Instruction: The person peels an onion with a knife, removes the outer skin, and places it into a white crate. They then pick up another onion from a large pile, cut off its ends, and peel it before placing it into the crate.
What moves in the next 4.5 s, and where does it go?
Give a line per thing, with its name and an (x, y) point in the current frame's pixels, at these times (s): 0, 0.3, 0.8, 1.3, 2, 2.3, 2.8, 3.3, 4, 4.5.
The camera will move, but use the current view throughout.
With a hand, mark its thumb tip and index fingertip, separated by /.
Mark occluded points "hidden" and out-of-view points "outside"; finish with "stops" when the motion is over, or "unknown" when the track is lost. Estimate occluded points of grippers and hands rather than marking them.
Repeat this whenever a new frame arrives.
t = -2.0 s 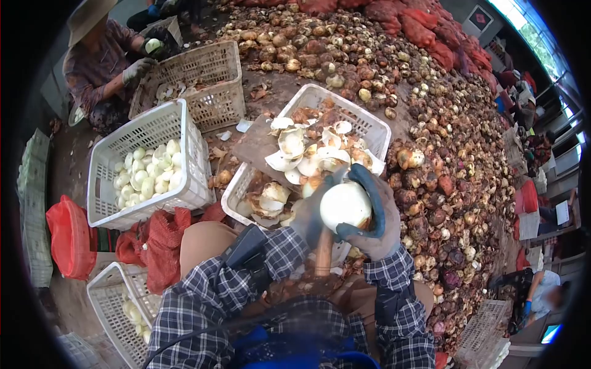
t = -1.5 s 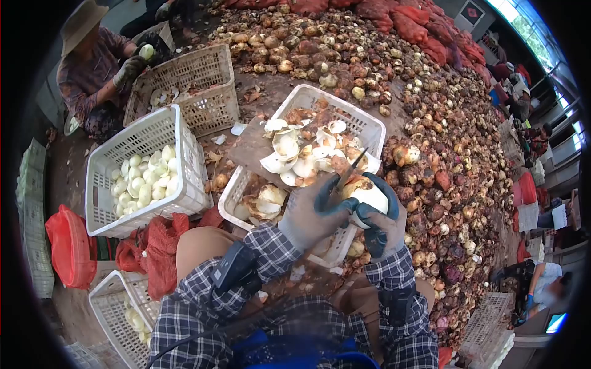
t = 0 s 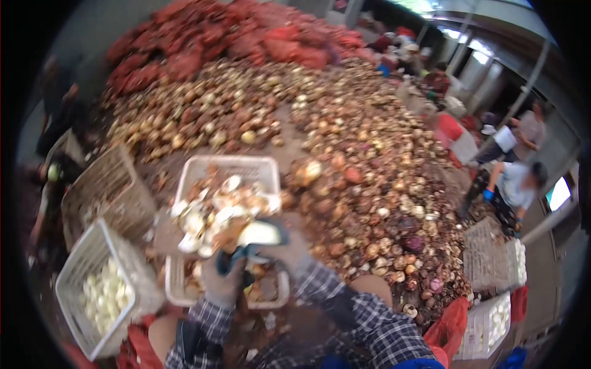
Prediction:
wooden-handled knife: hidden hidden (212, 227) (214, 248) (244, 266) (233, 264) (240, 256) (248, 255) (263, 254) (251, 230)
white onion: (256, 235) (259, 240) (256, 254) (347, 238) hidden hidden hidden hidden hidden hidden
large orange-skinned onion: hidden hidden hidden hidden hidden hidden hidden hidden (332, 227) (277, 245)
left hand: (242, 254)/(242, 256) (246, 260)/(238, 244) (218, 244)/(209, 232) (223, 238)/(225, 247) (253, 257)/(254, 256) (232, 245)/(240, 241) (240, 248)/(248, 244) (247, 249)/(252, 251) (273, 266)/(271, 263) (270, 242)/(262, 232)
right hand: (254, 252)/(261, 219) (262, 257)/(260, 223) (265, 257)/(251, 225) (390, 219)/(326, 214) (460, 320)/(461, 314) (420, 193)/(413, 183) (294, 258)/(302, 256) (286, 257)/(296, 254) (345, 229)/(338, 224) (278, 267)/(272, 222)

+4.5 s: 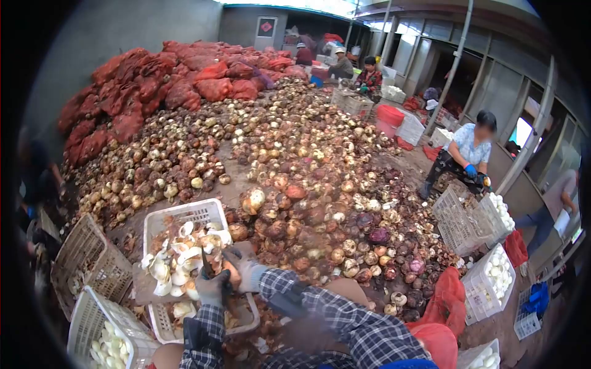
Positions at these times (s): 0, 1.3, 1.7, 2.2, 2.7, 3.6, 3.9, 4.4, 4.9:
wooden-handled knife: (206, 265) (187, 283) (195, 283) hidden hidden hidden hidden hidden (196, 271)
large orange-skinned onion: (230, 272) (222, 275) (217, 275) (216, 275) (218, 274) (225, 271) (226, 268) (226, 271) (218, 271)
left hand: (225, 272)/(217, 265) (197, 291)/(192, 285) (207, 296)/(191, 279) (224, 307)/(212, 297) (229, 311)/(216, 299) (213, 284)/(211, 284) (212, 286)/(206, 285) (219, 292)/(218, 293) (204, 278)/(202, 277)
right hand: (236, 291)/(221, 254) (233, 292)/(221, 257) (225, 295)/(217, 258) (225, 296)/(216, 267) (227, 293)/(217, 267) (238, 285)/(216, 258) (238, 282)/(219, 253) (236, 289)/(223, 255) (219, 275)/(220, 256)

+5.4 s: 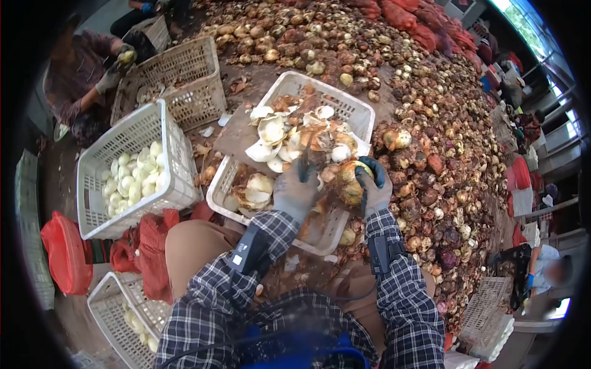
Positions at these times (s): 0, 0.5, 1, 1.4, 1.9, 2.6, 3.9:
wooden-handled knife: (306, 159) hidden hidden hidden hidden hidden (323, 192)
large orange-skinned onion: (354, 181) (351, 186) (347, 186) (342, 183) (340, 184) (341, 184) (350, 191)
left hand: (316, 172)/(310, 168) (333, 209)/(323, 197) (334, 216)/(321, 203) (327, 217)/(317, 200) (328, 215)/(315, 200) (326, 215)/(315, 200) (332, 205)/(327, 193)
right hand: (359, 171)/(364, 160) (366, 170)/(370, 167) (358, 175)/(359, 167) (349, 177)/(355, 167) (350, 174)/(356, 165) (347, 169)/(354, 160) (364, 194)/(356, 187)

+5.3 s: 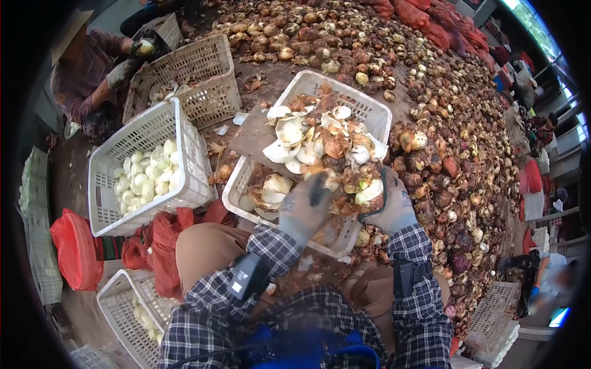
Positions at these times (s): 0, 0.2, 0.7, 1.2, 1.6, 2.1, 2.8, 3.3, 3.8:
large orange-skinned onion: (366, 189) (368, 187) (368, 184) (368, 183) (369, 183) (370, 179) (367, 175) (370, 181) (375, 174)
left hand: (327, 192)/(323, 173) (345, 214)/(342, 199) (360, 216)/(347, 203) (359, 217)/(345, 204) (354, 218)/(347, 205) (353, 214)/(347, 200) (352, 212)/(342, 196) (352, 216)/(343, 209) (363, 207)/(355, 197)
right hand: (363, 217)/(386, 171) (361, 212)/(386, 166) (367, 211)/(382, 161) (362, 208)/(382, 164) (364, 208)/(375, 170) (367, 204)/(376, 163) (367, 194)/(369, 162) (364, 185)/(379, 167) (382, 157)/(384, 154)

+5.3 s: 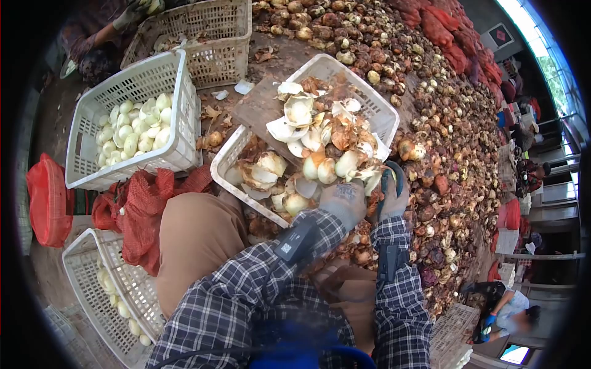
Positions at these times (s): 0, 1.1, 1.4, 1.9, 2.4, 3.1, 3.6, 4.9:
wooden-handled knife: hidden hidden hidden hidden hidden (366, 152) (381, 131) (335, 175)
large orange-skinned onion: (375, 183) (372, 187) (377, 185) (377, 192) (372, 194) (387, 191) (395, 189) (379, 175)
left hand: (359, 199)/(352, 193) (346, 203)/(337, 201) (361, 203)/(354, 195) (341, 198)/(331, 196) (344, 198)/(335, 187) (376, 177)/(371, 166) (384, 152)/(380, 148) (343, 154)/(352, 153)
right hand: (389, 176)/(392, 165) (389, 186)/(391, 172) (387, 188)/(394, 173) (400, 192)/(397, 178) (362, 213)/(398, 174) (408, 190)/(393, 177) (426, 197)/(397, 173) (389, 225)/(406, 156)

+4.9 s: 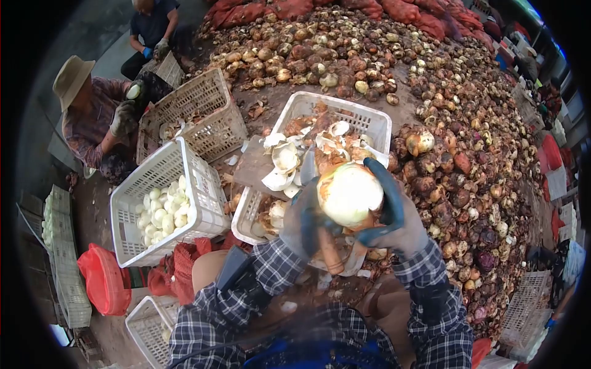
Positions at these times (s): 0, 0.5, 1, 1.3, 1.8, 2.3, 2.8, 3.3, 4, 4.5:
wooden-handled knife: (316, 208) (335, 167) (368, 218) (369, 215) (370, 214) (372, 215) (357, 206) (346, 202) (337, 191) (327, 196)
large orange-skinned onion: (350, 195) (381, 184) (396, 179) (394, 183) (409, 173) (397, 182) (385, 190) (383, 193) (383, 188) (371, 191)
left hand: (312, 189)/(329, 181) (341, 196)/(340, 181) (346, 239)/(355, 198) (348, 237)/(356, 202) (345, 237)/(355, 208) (342, 234)/(352, 194) (333, 212)/(338, 174) (328, 211)/(332, 170) (337, 214)/(339, 179) (329, 210)/(329, 188)
right hand: (358, 243)/(370, 165) (390, 220)/(385, 164) (396, 216)/(408, 154) (373, 218)/(413, 151) (408, 208)/(424, 151) (424, 191)/(399, 172) (410, 188)/(387, 173) (400, 193)/(382, 176) (374, 209)/(397, 169) (364, 218)/(391, 170)

